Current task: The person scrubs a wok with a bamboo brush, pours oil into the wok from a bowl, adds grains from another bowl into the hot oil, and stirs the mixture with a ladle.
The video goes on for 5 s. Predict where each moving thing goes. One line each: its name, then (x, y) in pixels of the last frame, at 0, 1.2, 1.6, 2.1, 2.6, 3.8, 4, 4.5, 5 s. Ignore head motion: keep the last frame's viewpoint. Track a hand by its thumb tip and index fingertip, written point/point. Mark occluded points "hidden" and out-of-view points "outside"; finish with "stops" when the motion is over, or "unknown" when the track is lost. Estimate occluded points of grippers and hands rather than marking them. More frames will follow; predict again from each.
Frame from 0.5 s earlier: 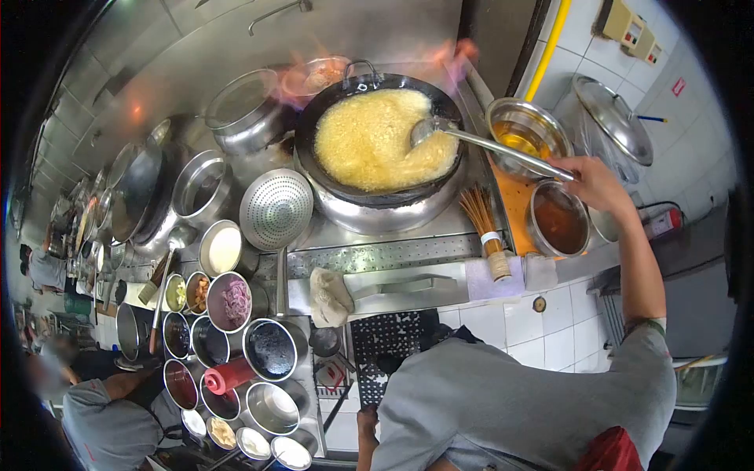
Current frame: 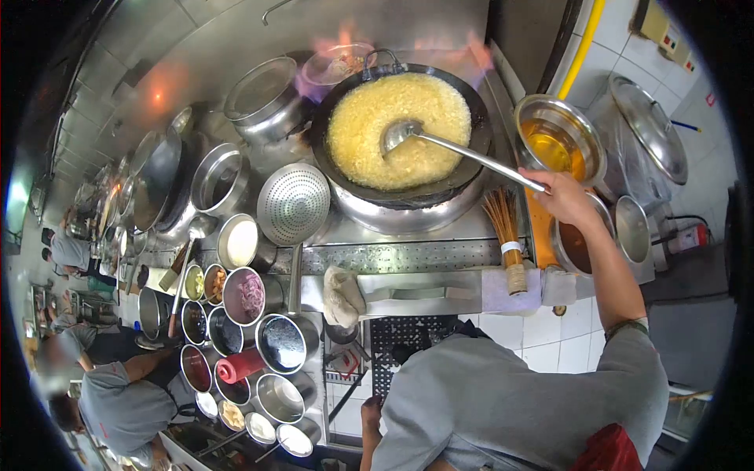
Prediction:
long-handled steel ladle: (462, 151) (489, 144) (491, 155) (439, 137) (439, 121) (480, 164) (459, 152) (432, 126) (482, 143)
left hand: (381, 397)/(382, 397) (384, 397)/(385, 398) (386, 395)/(386, 397) (422, 354)/(424, 354) (399, 370)/(399, 371) (387, 392)/(390, 394) (392, 393)/(391, 393) (407, 399)/(406, 401) (403, 428)/(405, 426)
right hand: (539, 195)/(524, 170) (560, 199)/(549, 173) (584, 203)/(566, 178) (527, 175)/(509, 155) (503, 163)/(489, 141) (558, 218)/(546, 191) (534, 203)/(521, 176) (499, 170)/(486, 147) (543, 186)/(530, 162)

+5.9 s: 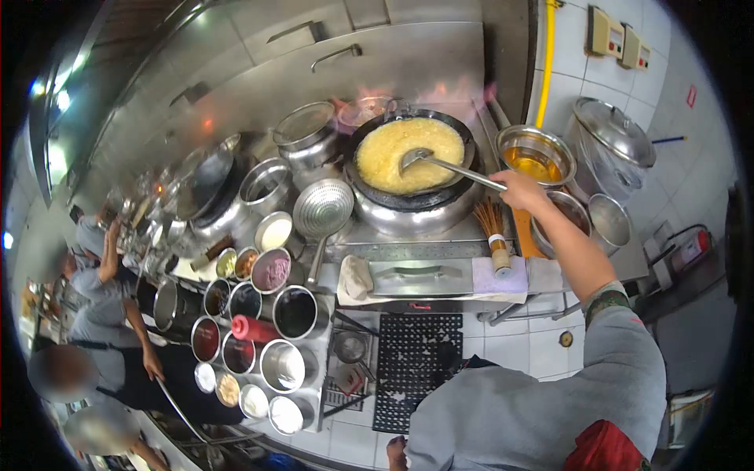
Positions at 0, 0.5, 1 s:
long-handled steel ladle: (461, 171) (466, 145) (566, 169)
left hand: (402, 434)/(404, 435) (392, 411)/(392, 414) (391, 391)/(389, 390)
right hand: (505, 194)/(494, 178) (498, 190)/(493, 173) (573, 204)/(571, 190)

